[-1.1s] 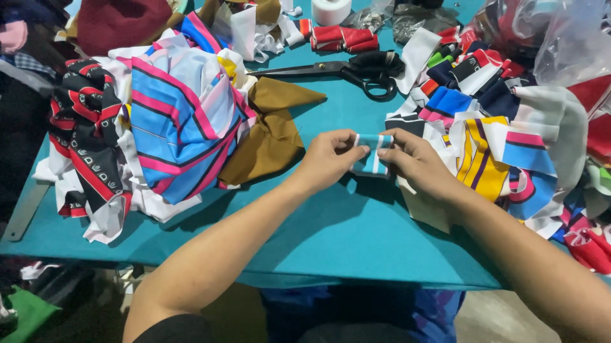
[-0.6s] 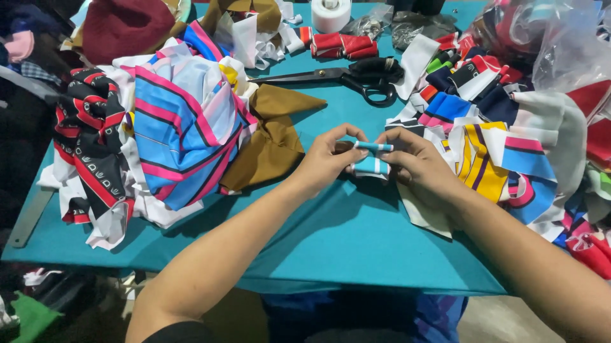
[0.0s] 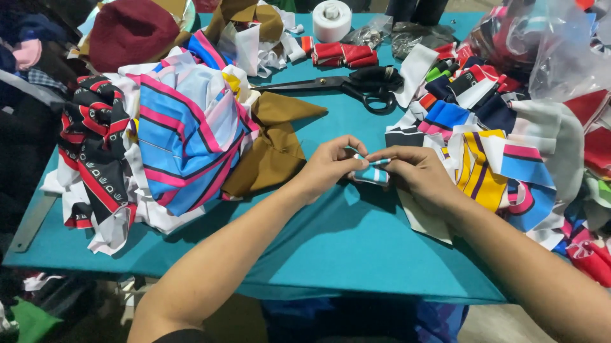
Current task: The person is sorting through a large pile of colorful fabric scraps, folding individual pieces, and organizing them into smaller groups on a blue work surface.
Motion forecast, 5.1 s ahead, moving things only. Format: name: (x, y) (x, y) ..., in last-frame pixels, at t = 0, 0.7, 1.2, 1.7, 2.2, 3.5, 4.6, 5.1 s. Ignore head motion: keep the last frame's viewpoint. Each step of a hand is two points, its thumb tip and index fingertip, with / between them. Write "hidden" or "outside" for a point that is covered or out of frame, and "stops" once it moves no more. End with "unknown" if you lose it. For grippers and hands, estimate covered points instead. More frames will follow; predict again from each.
left hand: (363, 162)/(369, 154) (363, 168)/(369, 160) (366, 170)/(364, 156) (368, 169)/(370, 160) (368, 165)/(368, 158) (463, 163)/(466, 162) (469, 152)/(451, 155) (449, 138)/(445, 132)
right hand: (386, 163)/(369, 158) (375, 169)/(369, 159) (379, 165)/(374, 158) (379, 163)/(377, 152) (380, 165)/(377, 152) outside (446, 132)/(432, 105) (479, 137)/(462, 102)

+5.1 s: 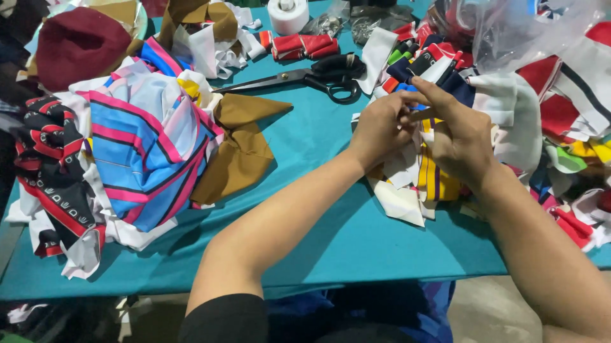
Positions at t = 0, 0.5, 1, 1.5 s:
left hand: (414, 118)/(410, 113) (411, 114)/(411, 89) (404, 102)/(407, 94) (413, 79)/(422, 69)
right hand: (438, 115)/(416, 81) (429, 100)/(421, 82) (418, 107)/(421, 93) (424, 105)/(426, 96)

